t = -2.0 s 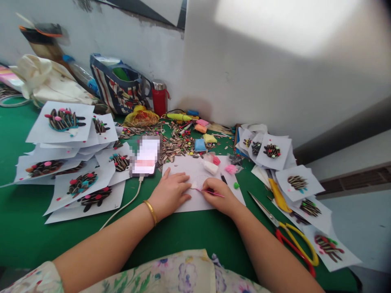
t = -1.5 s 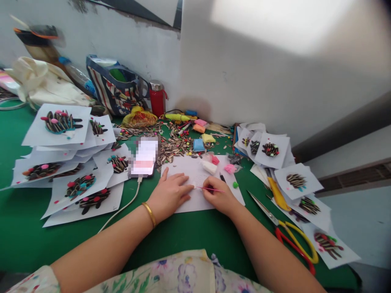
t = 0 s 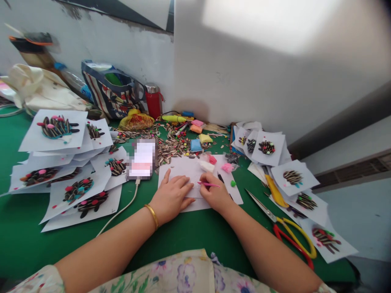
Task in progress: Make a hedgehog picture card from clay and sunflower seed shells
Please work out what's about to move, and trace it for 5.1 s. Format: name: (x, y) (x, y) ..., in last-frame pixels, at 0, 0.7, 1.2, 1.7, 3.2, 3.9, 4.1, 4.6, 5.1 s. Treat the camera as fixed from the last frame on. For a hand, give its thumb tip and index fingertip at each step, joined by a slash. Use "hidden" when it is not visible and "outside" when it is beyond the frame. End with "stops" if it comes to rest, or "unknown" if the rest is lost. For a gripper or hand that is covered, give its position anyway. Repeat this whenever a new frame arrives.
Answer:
pink clay sculpting tool: (208, 184) (203, 190) (204, 190) (204, 186) (203, 184) (204, 185) (205, 183) (239, 178) (237, 180)
left hand: (193, 199)/(195, 187) (194, 200)/(195, 185) (192, 198)/(192, 185) (193, 199)/(193, 184) (189, 197)/(190, 190) (192, 199)/(197, 188) (193, 200)/(198, 187) (192, 194)/(197, 183) (204, 185)/(206, 184)
right hand: (203, 185)/(201, 185) (197, 188)/(198, 190) (198, 188)/(197, 189) (199, 185)/(197, 188) (199, 183)/(196, 184) (199, 184)/(195, 184) (200, 182)/(195, 180) (248, 174)/(240, 165) (237, 158)/(231, 151)

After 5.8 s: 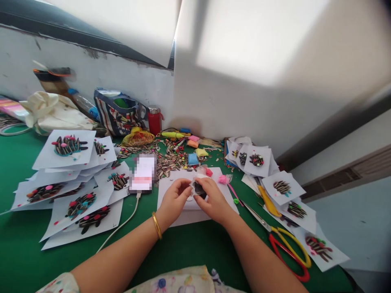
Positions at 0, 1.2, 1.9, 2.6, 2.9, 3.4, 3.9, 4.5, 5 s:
small bag of black clay: (199, 189) (201, 194) (201, 194) (201, 195) (203, 194) (203, 197) (207, 196) (224, 185) (227, 188)
left hand: (191, 189)/(191, 184) (194, 194)/(195, 190) (194, 195)/(195, 194) (192, 192)/(190, 198) (192, 191)/(192, 193) (196, 195)/(195, 197) (193, 192)/(192, 195) (190, 185)/(188, 192) (187, 182)/(188, 190)
right hand: (196, 196)/(193, 180) (199, 196)/(195, 192) (200, 196)/(195, 191) (198, 197)/(195, 193) (200, 196)/(197, 191) (196, 198)/(192, 195) (202, 195)/(200, 197) (221, 182)/(218, 179) (206, 190)/(200, 186)

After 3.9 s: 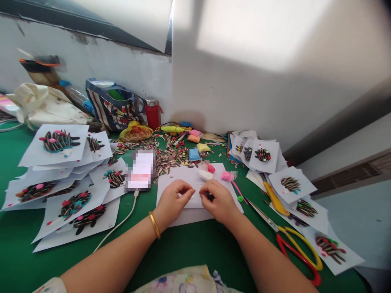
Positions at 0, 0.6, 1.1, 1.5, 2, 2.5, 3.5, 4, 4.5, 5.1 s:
small bag of black clay: (209, 196) (228, 182) (231, 187) stops
tiny black clay dot: (193, 190) hidden hidden hidden hidden hidden (185, 189) hidden hidden (191, 194)
left hand: (194, 190)/(193, 193) (190, 183)/(188, 190) (187, 180)/(188, 189) (189, 182)/(189, 193) (190, 184)/(191, 190) (192, 184)/(193, 193) (184, 189)/(191, 182) stops
right hand: (203, 194)/(201, 196) (224, 179)/(221, 175) (208, 189)/(201, 184) (204, 192)/(199, 186) (204, 193)/(197, 187) (202, 194)/(197, 188) (194, 193)/(192, 192) (194, 193)/(190, 193) (198, 196)/(191, 195) (214, 180)/(209, 177)

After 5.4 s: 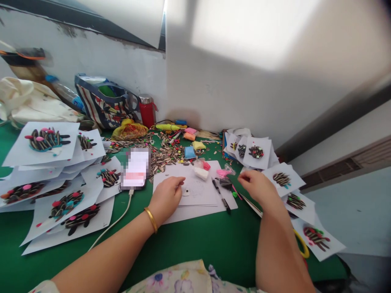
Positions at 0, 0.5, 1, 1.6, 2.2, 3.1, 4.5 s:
green clay lump: (235, 195) (230, 186) (192, 189) stops
left hand: (178, 187)/(185, 180) (184, 186)/(189, 182) (191, 188)/(190, 189) (192, 190)/(190, 186) (191, 186)/(193, 189) (192, 187)/(187, 184) (190, 188)/(190, 191)
right hand: (239, 180)/(237, 181) (230, 188)/(229, 187) (191, 191)/(191, 182) (195, 189)/(193, 188) (195, 190)/(196, 188) (195, 187)/(195, 190) (192, 192)/(192, 196)

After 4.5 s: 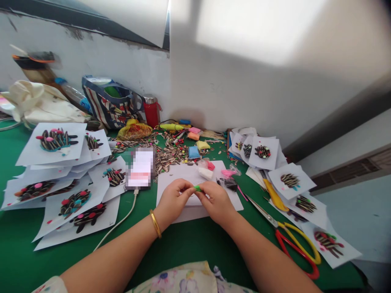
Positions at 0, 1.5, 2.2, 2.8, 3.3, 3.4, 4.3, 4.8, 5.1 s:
green clay lump: (197, 188) (217, 177) stops
left hand: (194, 188)/(194, 191) (194, 184)/(192, 180) (186, 176)/(185, 183) (181, 173)/(182, 181) (181, 172)/(180, 182) (183, 173)/(182, 177) (188, 177)/(186, 180) (185, 174)/(184, 181) (186, 185)/(186, 183)
right hand: (196, 192)/(197, 197) (219, 178)/(216, 172) (218, 176)/(215, 173) (210, 186)/(203, 180) (208, 188)/(200, 179) stops

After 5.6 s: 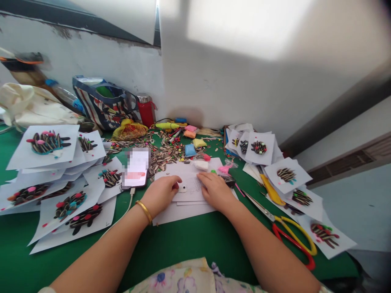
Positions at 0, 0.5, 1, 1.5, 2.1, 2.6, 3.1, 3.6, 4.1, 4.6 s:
left hand: (178, 189)/(184, 184) (178, 189)/(185, 184) (176, 189)/(183, 185) (174, 190)/(180, 185) (175, 189)/(180, 183) (175, 189)/(180, 182) (185, 198)/(187, 176) stops
right hand: (204, 187)/(197, 176) (204, 187)/(197, 176) (204, 187)/(197, 176) (204, 187)/(197, 176) (204, 187)/(197, 176) (204, 187)/(197, 176) (204, 188)/(196, 176) (233, 166)/(226, 161) (232, 167)/(231, 160) (231, 167)/(231, 158)

